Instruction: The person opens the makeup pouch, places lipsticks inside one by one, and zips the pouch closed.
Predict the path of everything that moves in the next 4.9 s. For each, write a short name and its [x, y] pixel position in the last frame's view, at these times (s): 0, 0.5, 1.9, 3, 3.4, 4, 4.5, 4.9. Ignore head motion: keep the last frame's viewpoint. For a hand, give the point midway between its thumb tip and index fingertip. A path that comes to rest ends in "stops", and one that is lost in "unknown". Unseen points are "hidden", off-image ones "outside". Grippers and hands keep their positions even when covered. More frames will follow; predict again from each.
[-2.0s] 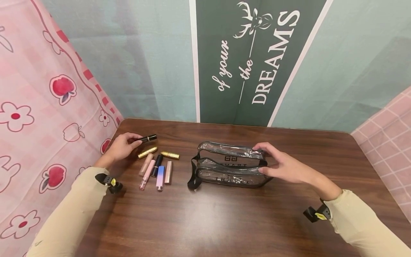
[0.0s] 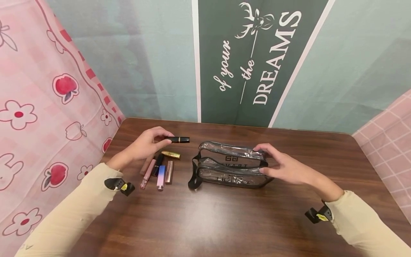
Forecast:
black lipstick with gold band: [179, 140] [187, 143] [215, 150] [232, 155] hidden hidden hidden hidden
left hand: [175, 140] [183, 143] [210, 150] [229, 154] unknown

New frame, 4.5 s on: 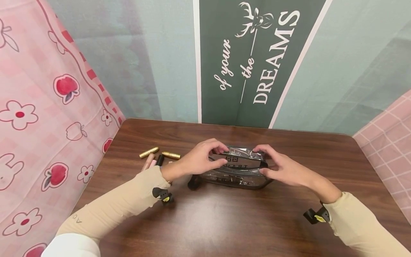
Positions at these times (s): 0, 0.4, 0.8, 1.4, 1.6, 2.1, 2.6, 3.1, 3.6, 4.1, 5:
left hand: [231, 158] [231, 155] [230, 153] [222, 149] [219, 149] [205, 147] [190, 144] [176, 141] [158, 139] [150, 148] [149, 152]

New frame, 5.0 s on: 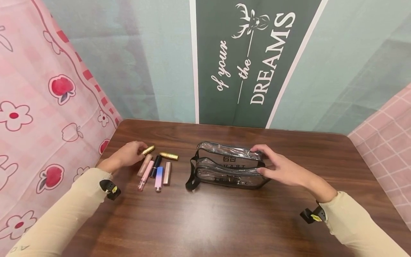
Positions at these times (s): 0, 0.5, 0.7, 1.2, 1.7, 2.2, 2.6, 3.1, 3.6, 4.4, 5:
gold bullet-shaped lipstick: [147, 151] [147, 151] [148, 151] [148, 150] [147, 149] [146, 146] [147, 142] [149, 139] [153, 140] [165, 140] [175, 140]
left hand: [147, 153] [147, 153] [147, 153] [147, 152] [147, 151] [145, 148] [146, 144] [149, 142] [153, 141] [165, 141] [176, 141]

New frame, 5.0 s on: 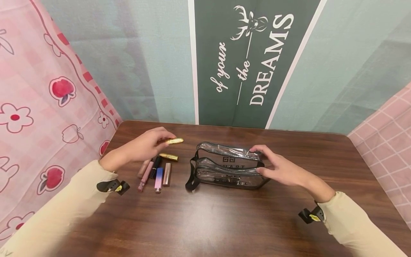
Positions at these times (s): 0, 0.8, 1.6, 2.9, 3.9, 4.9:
gold bullet-shaped lipstick: [174, 141] [194, 141] [219, 148] [230, 157] hidden hidden
left hand: [175, 142] [195, 143] [222, 149] [233, 158] [231, 156] [208, 146]

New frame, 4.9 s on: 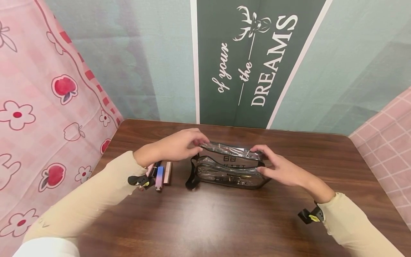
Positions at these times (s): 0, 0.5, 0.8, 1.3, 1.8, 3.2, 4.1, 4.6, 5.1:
left hand: [209, 147] [197, 146] [187, 145] [174, 145] [161, 147] [143, 172] [146, 172] [145, 170] [144, 166]

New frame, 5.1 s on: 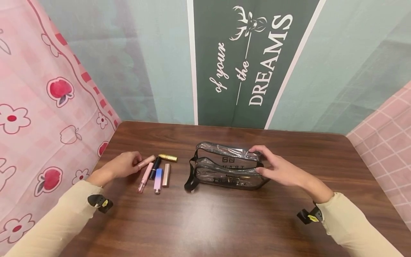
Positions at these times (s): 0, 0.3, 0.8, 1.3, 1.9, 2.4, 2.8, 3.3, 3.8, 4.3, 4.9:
nude pink lipstick tube: [145, 162] [145, 161] [146, 159] [146, 158] [146, 158] [144, 157] [143, 156] [142, 153] [144, 149] [144, 146] [152, 144]
left hand: [143, 167] [142, 165] [144, 162] [144, 162] [143, 161] [143, 159] [142, 158] [139, 154] [140, 150] [140, 147] [149, 145]

